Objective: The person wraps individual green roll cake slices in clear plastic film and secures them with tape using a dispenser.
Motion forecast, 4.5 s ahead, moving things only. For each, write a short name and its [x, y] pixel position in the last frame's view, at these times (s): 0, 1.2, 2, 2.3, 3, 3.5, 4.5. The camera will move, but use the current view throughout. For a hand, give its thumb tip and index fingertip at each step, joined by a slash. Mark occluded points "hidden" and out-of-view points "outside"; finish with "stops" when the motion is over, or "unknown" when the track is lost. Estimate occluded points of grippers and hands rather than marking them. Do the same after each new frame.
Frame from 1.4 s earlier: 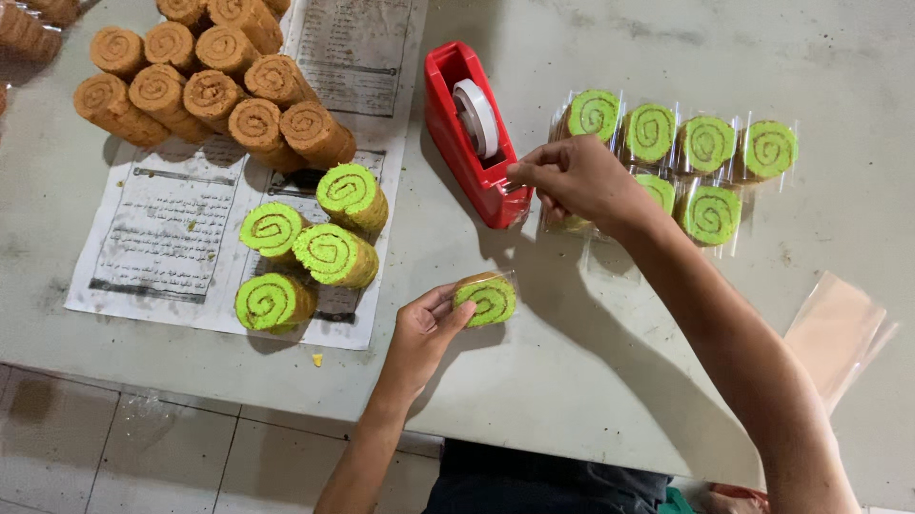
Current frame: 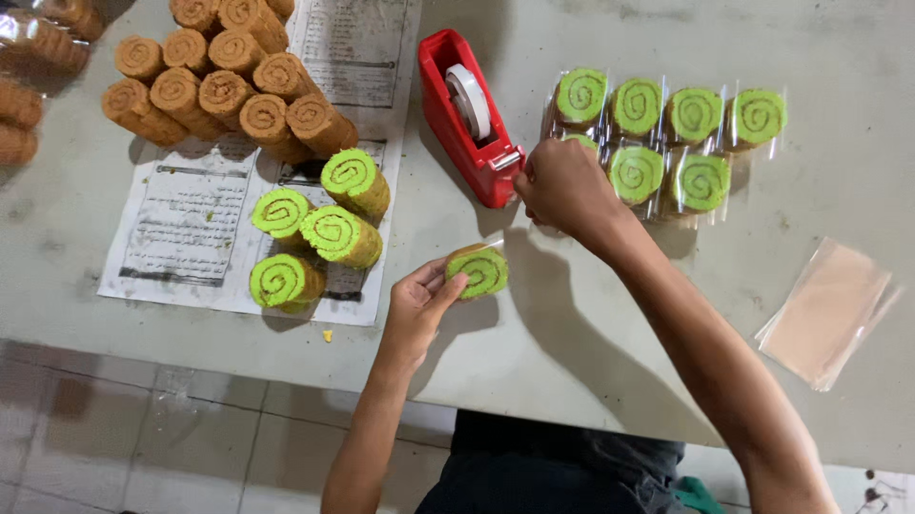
green roll cake slice in clear film: [478, 271] [606, 230] [606, 239] [609, 240] [604, 238] [613, 248] [789, 238]
left hand: [468, 279]/[467, 257] [595, 231]/[592, 210] [603, 246]/[599, 225] [604, 249]/[602, 226] [600, 240]/[597, 221] [602, 249]/[599, 233] [725, 287]/[718, 268]
right hand: [512, 177]/[522, 189] [647, 257]/[645, 206] [622, 252]/[639, 207] [623, 243]/[642, 203] [614, 259]/[639, 211] [635, 278]/[663, 220] [818, 251]/[836, 239]

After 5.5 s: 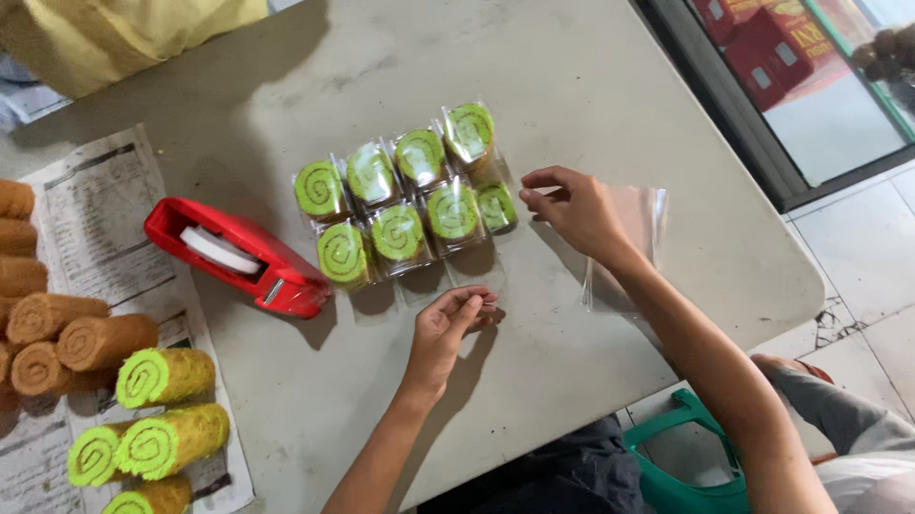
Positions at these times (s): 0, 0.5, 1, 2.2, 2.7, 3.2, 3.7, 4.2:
clear plastic film sheet: hidden [634, 246] [636, 244] [638, 265] [457, 332] [381, 369] [301, 501] outside
left hand: [477, 299]/[486, 292] [480, 299]/[490, 295] [481, 300]/[490, 293] [477, 302]/[489, 291] [458, 293]/[481, 270] [348, 331]/[384, 308] [264, 484]/[295, 445] outside
right hand: [523, 198]/[523, 183] [644, 242]/[670, 222] [647, 252]/[664, 233] [662, 278]/[641, 265] [491, 320]/[479, 307] [478, 393]/[468, 374] [345, 418]/[339, 398] outside

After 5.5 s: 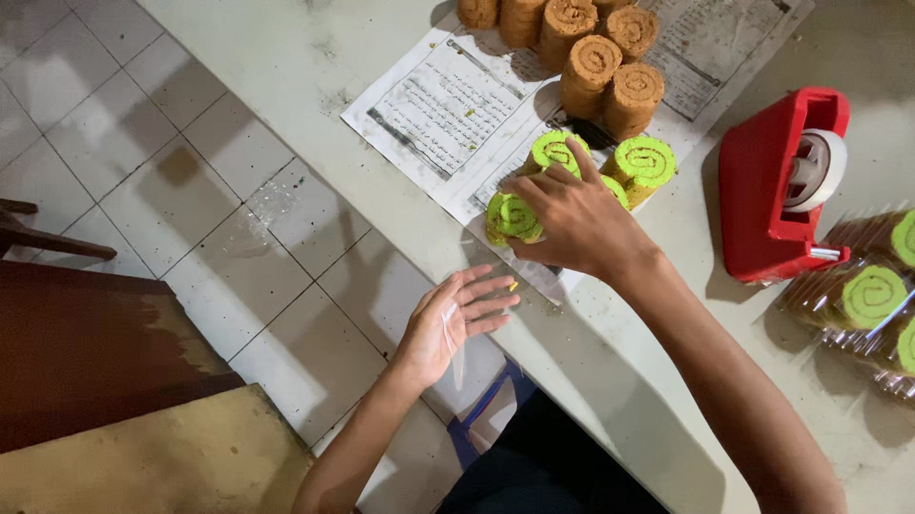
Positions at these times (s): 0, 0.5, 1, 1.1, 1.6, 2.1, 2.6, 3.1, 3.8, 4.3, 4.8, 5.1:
green roll cake slice: [515, 214] [518, 214] [533, 220] [530, 232] [516, 310] [552, 313] [597, 328] [670, 345] [814, 374] [803, 400] [800, 405] [794, 408]
clear plastic film sheet: [472, 323] [470, 322] [468, 324] [468, 324] [506, 312] [548, 342] [586, 337] [662, 356] [821, 378] [818, 404] [810, 409] [803, 412]
left hand: [455, 273]/[490, 264] [453, 273]/[488, 265] [453, 273]/[488, 267] [456, 271]/[494, 268] [475, 261]/[524, 265] [521, 262]/[561, 269] [575, 279]/[609, 292] [663, 301]/[694, 310] [850, 335]/[879, 357] [813, 367]/[839, 379] [825, 378]/[844, 361] [825, 376]/[836, 361]
right hand: [512, 246]/[512, 195] [513, 241]/[510, 193] [516, 250]/[522, 193] [515, 265]/[527, 208] [514, 338]/[510, 291] [555, 345]/[557, 296] [595, 365]/[618, 312] [673, 379]/[710, 334] [802, 445]/[810, 449] [843, 421]/[866, 420] [829, 415]/outside [818, 418]/[891, 384]

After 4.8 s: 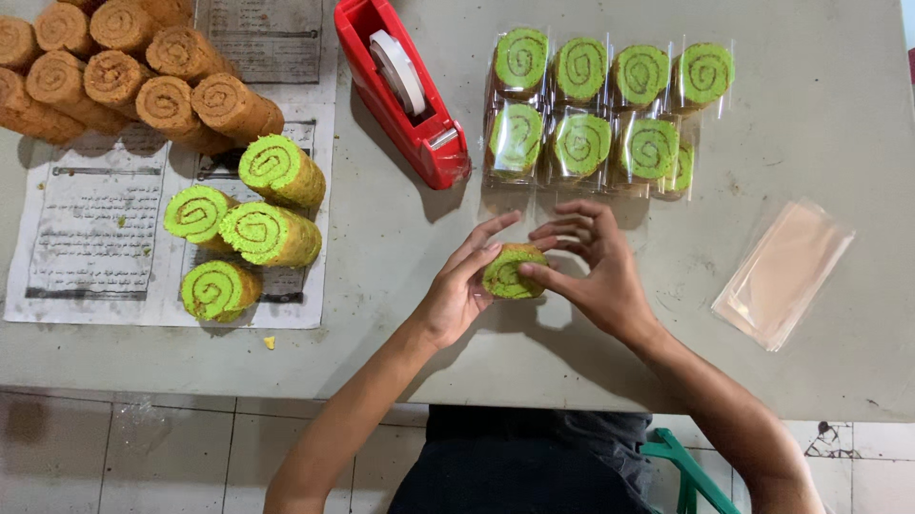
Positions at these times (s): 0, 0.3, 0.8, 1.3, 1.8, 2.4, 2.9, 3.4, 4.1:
green roll cake slice: [513, 271] [517, 274] [526, 277] [514, 271] [517, 269] [516, 268] [519, 253] [490, 243] [404, 244]
clear plastic film sheet: [510, 274] [514, 276] [526, 277] [512, 269] [514, 269] [514, 270] [519, 255] [490, 245] [404, 241]
left hand: [497, 245]/[517, 212] [495, 243]/[517, 214] [528, 270]/[529, 220] [510, 263]/[511, 214] [508, 265]/[507, 212] [508, 264]/[507, 206] [514, 261]/[519, 233] [482, 247]/[484, 224] [392, 247]/[398, 229]
right hand: [520, 270]/[564, 204] [524, 274]/[554, 205] [534, 261]/[537, 216] [531, 275]/[527, 263] [528, 269]/[541, 233] [530, 275]/[552, 220] [537, 265]/[561, 213] [547, 261]/[557, 210] [469, 153]/[467, 132]

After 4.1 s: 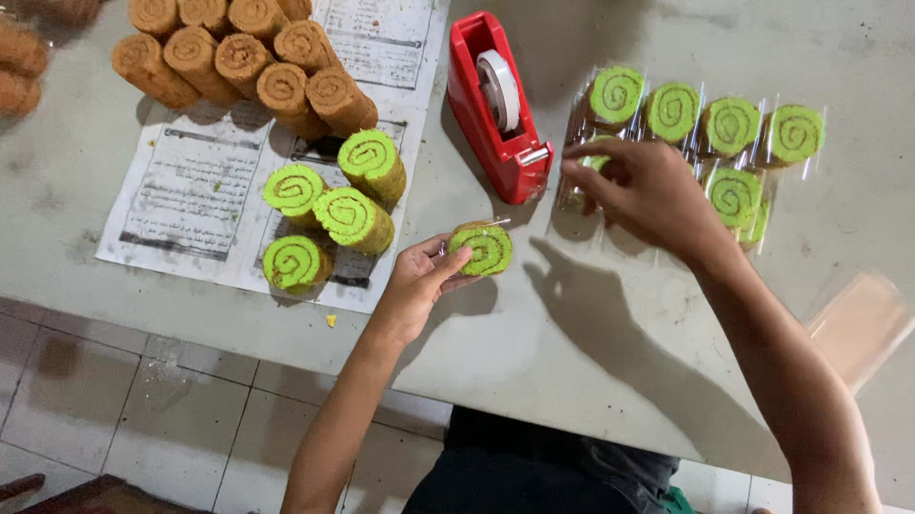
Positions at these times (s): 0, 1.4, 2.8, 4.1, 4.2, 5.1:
green roll cake slice: [480, 250] [485, 230] [483, 230] [566, 251] stops
clear plastic film sheet: [480, 247] [485, 227] [483, 227] [566, 248] stops
left hand: [471, 250]/[475, 235] [478, 229]/[481, 214] [475, 231]/[478, 214] [562, 245]/[565, 226] [564, 248]/[566, 230] [566, 252]/[567, 237]
right hand: [569, 174]/[566, 155] [543, 173]/[540, 189] [599, 184]/[593, 176] [582, 285]/[579, 235] [584, 280]/[579, 228] [581, 280]/[572, 261]

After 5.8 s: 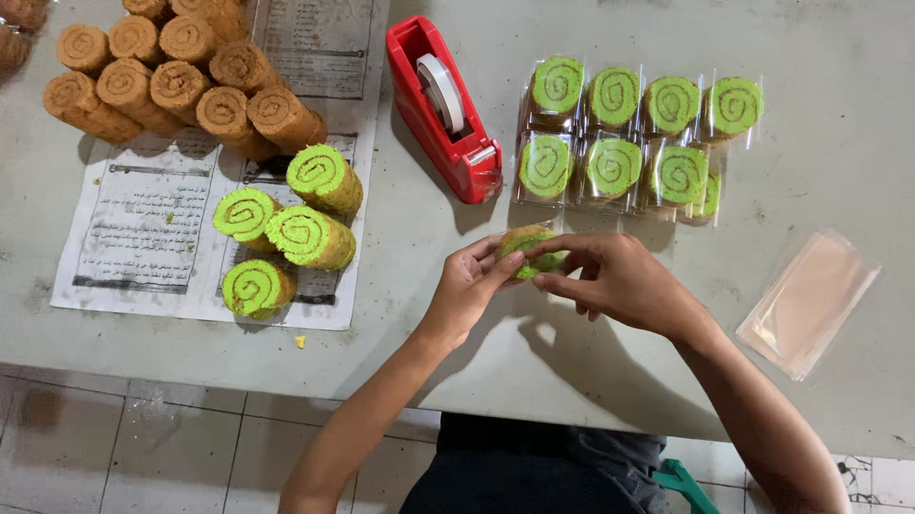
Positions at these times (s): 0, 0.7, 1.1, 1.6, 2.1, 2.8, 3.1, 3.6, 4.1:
green roll cake slice: [532, 251] [527, 243] [635, 264] [763, 208] [713, 189] stops
clear plastic film sheet: [532, 250] [528, 240] [636, 262] [763, 208] [713, 189] stops
clear plastic film sheet: hidden hidden hidden hidden hidden [824, 301] [824, 301] [847, 299] [866, 326]
left hand: [523, 250]/[527, 233] [518, 245]/[518, 228] [629, 276]/[625, 254] [670, 273]/[667, 259] [654, 268]/[653, 264] [653, 269]/[653, 267] [651, 271]/[653, 267] stops
right hand: [539, 284]/[526, 254] [561, 292]/[552, 265] [651, 276]/[645, 273] [801, 208]/[786, 205] [740, 184]/[733, 181] [910, 249]/[913, 243] [878, 301]/[900, 308] [877, 313]/[881, 317] outside

